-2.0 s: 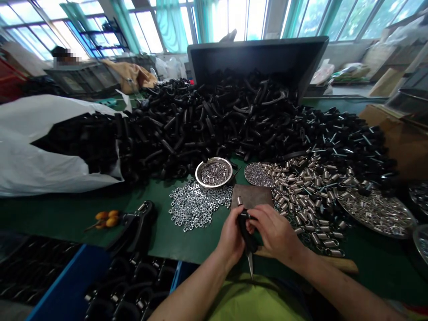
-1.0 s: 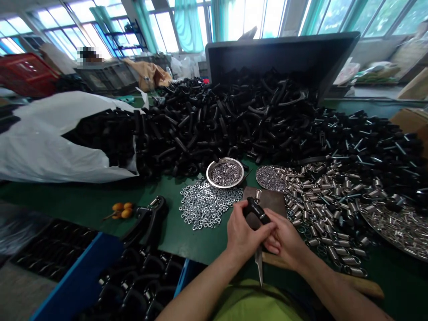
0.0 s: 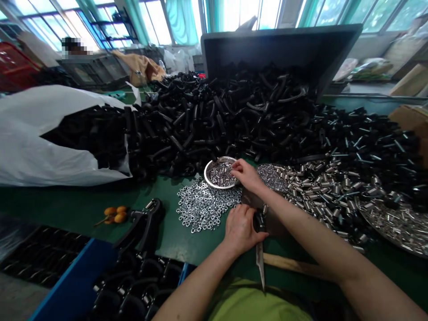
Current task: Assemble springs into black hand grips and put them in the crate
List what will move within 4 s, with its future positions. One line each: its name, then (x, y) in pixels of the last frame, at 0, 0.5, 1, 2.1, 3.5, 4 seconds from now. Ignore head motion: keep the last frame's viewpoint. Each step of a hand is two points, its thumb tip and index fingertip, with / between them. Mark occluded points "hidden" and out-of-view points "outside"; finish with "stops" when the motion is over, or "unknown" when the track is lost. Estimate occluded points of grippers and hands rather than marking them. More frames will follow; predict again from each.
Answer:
wooden-handled hammer: (296, 267) (296, 267) (296, 267) (296, 267) (312, 267) (301, 235)
black grip handle with spring and adjuster: (259, 220) (259, 222) (261, 224) (249, 218) (258, 217) (257, 220)
left hand: (267, 235)/(257, 214) (267, 236)/(258, 215) (267, 236)/(264, 210) (240, 198)/(249, 205) (266, 231)/(257, 210) (265, 231)/(258, 209)
right hand: (234, 172)/(230, 168) (261, 208)/(262, 211) (268, 192)/(266, 193) (268, 208)/(267, 209) (294, 269)/(288, 266) (294, 225)/(280, 214)

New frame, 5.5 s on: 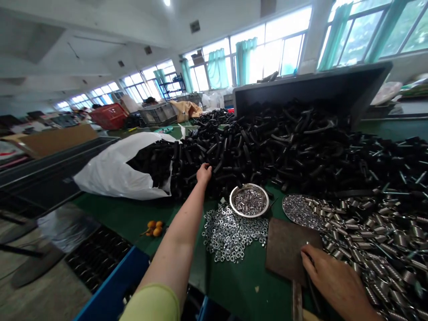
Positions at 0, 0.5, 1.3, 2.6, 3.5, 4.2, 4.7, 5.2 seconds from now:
wooden-handled hammer: (309, 316) (309, 316) (309, 316) (309, 316) (309, 316) (309, 316) (309, 316) outside
black grip handle with spring and adjuster: (312, 287) (306, 284) (303, 304) (295, 260) (301, 264) stops
black hooked grip handle: (207, 168) (238, 215) (277, 272) (279, 253) (280, 254) stops
left hand: (212, 167)/(211, 165) (250, 221)/(245, 209) (306, 275)/(292, 252) (290, 240)/(283, 222) (247, 202)/(246, 200) (247, 204)/(248, 202) (256, 208)/(256, 207) (287, 242)/(286, 243)
right hand: (306, 254)/(302, 254) (311, 253)/(300, 249) (317, 289)/(306, 273) (284, 229)/(287, 230) (267, 199)/(263, 195) (287, 224)/(287, 224) (303, 248)/(300, 246) outside

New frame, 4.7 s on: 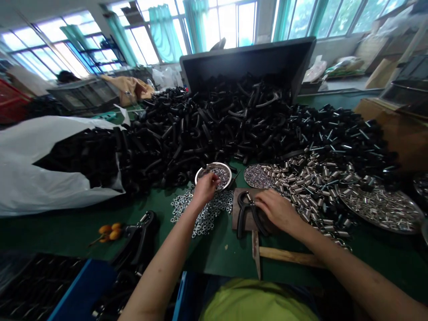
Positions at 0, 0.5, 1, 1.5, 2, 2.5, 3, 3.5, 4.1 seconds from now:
wooden-handled hammer: (292, 257) (297, 254) (280, 197) (285, 219) (301, 242) (327, 278) (314, 274) stops
black grip handle with spring and adjuster: (257, 217) (258, 217) (258, 218) (257, 219) (255, 217) (233, 206) (243, 212) (244, 223) (244, 224)
black hooked grip handle: (241, 215) (242, 217) (242, 214) (243, 212) (244, 208) (250, 219) (261, 220) (263, 223) (262, 225)
left hand: (220, 183)/(220, 182) (247, 204)/(246, 204) (249, 205)/(251, 204) (247, 217)/(244, 206) (244, 214)/(246, 203) (252, 210)/(252, 207) (260, 219)/(259, 207) (253, 178)/(254, 178) (248, 189)/(245, 189)
right hand: (257, 204)/(256, 203) (284, 258)/(282, 258) (273, 197)/(267, 193) (275, 218)/(266, 210) (282, 237)/(274, 222) (302, 255)/(294, 244) (262, 177)/(262, 180) (270, 176)/(265, 176) (257, 198)/(256, 199)

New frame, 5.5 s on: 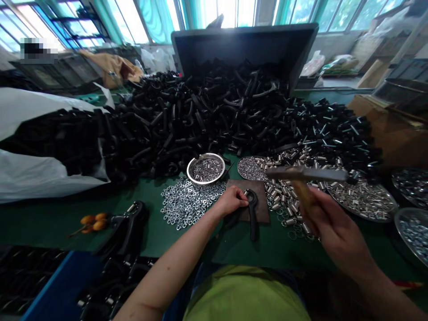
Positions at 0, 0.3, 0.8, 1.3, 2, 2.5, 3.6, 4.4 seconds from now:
wooden-handled hammer: (308, 200) (276, 195) (276, 204) (288, 207) (280, 218) (283, 247) stops
black grip handle with spring and adjuster: (232, 218) (232, 219) (233, 212) (236, 210) (209, 203) (114, 219) (118, 223) (118, 223)
black hooked grip handle: (253, 215) (253, 216) (253, 216) (253, 214) (227, 205) (134, 224) stops
black grip handle: hidden hidden hidden hidden hidden hidden (220, 154) (214, 197)
left hand: (248, 205)/(247, 204) (247, 204)/(247, 204) (246, 207)/(244, 200) (239, 214)/(238, 212) (212, 206)/(209, 204) (125, 213)/(122, 210) (221, 151)/(219, 150) (210, 203)/(215, 198)
right hand: (305, 209)/(295, 191) (273, 197)/(265, 186) (273, 205)/(265, 193) (279, 213)/(268, 195) (280, 224)/(270, 206) (273, 250)/(263, 239) (300, 178)/(285, 173) (272, 202)/(276, 198)

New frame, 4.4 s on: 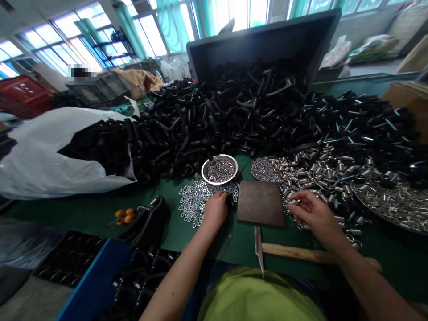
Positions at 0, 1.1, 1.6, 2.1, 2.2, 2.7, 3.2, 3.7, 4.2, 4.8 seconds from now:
black grip handle: (227, 198) (245, 228) (256, 232) (265, 226) (264, 231) (254, 227) (259, 229) (255, 226) (251, 226) (252, 225)
steel coil spring: (292, 202) (264, 217) (268, 209) (270, 211) (270, 216) (254, 203) (264, 205) (259, 203) (244, 199) (245, 198)
black-knobbed adjusting screw: hidden hidden hidden hidden hidden hidden hidden (323, 185) (316, 186) (257, 210)
left hand: (223, 204)/(228, 198) (254, 227)/(258, 222) (270, 223)/(265, 219) (283, 239)/(275, 234) (280, 246)/(273, 240) (257, 203)/(267, 219) (266, 210)/(268, 225) (251, 200)/(268, 218) (247, 202)/(252, 210) (250, 204)/(253, 207)
right hand: (287, 205)/(291, 200) (263, 212)/(262, 217) (264, 209)/(265, 206) (267, 207)/(267, 210) (274, 200)/(273, 205) (276, 201)/(273, 197) (271, 218)/(265, 208) (332, 192)/(325, 190) (318, 190)/(312, 185) (262, 207)/(258, 205)

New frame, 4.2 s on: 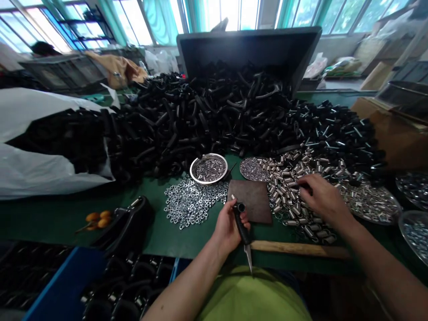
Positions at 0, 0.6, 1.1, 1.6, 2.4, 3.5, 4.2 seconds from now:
black grip handle: (241, 224) (242, 222) (236, 219) (236, 203) (243, 208) (243, 208) (242, 204)
steel coil spring: (234, 198) (236, 196) (230, 194) (239, 185) hidden hidden (248, 196)
black-knobbed adjusting screw: (300, 185) (247, 208) (240, 206) (244, 199) hidden hidden hidden
left hand: (236, 201)/(242, 208) (240, 202)/(243, 205) (235, 201)/(237, 203) (245, 201)/(231, 194) (250, 219)/(241, 198) (249, 218)/(242, 198) (251, 212)/(243, 193)
right hand: (302, 188)/(296, 184) (252, 204)/(248, 203) (248, 210)/(243, 202) (248, 198)/(247, 202) (208, 170)/(209, 165) (244, 195)/(245, 199) (257, 169)/(257, 170)

